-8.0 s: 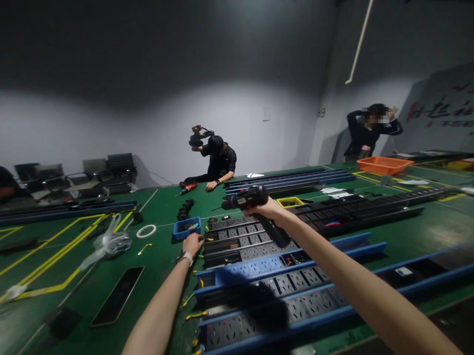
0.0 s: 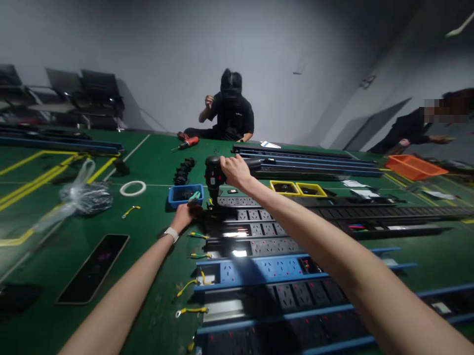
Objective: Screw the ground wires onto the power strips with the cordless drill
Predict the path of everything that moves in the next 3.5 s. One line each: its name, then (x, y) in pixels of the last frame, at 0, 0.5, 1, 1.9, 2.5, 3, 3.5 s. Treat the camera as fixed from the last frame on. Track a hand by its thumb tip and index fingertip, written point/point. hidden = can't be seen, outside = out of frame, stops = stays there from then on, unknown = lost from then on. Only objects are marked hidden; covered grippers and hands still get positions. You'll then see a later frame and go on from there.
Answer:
black cordless drill: (216, 172) (217, 174) (214, 186) (216, 178) (238, 153) (263, 125) (300, 234)
right hand: (229, 172)/(224, 163) (228, 172)/(223, 167) (219, 177)/(211, 174) (225, 185)/(217, 168) unknown

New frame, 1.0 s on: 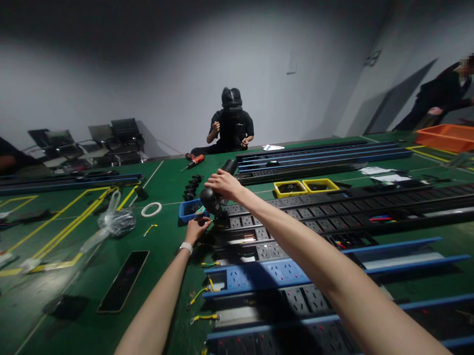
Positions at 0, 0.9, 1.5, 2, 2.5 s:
black cordless drill: (212, 197) (213, 190) (226, 165) (240, 137) (301, 232)
right hand: (215, 189)/(208, 187) (222, 195)/(214, 181) unknown

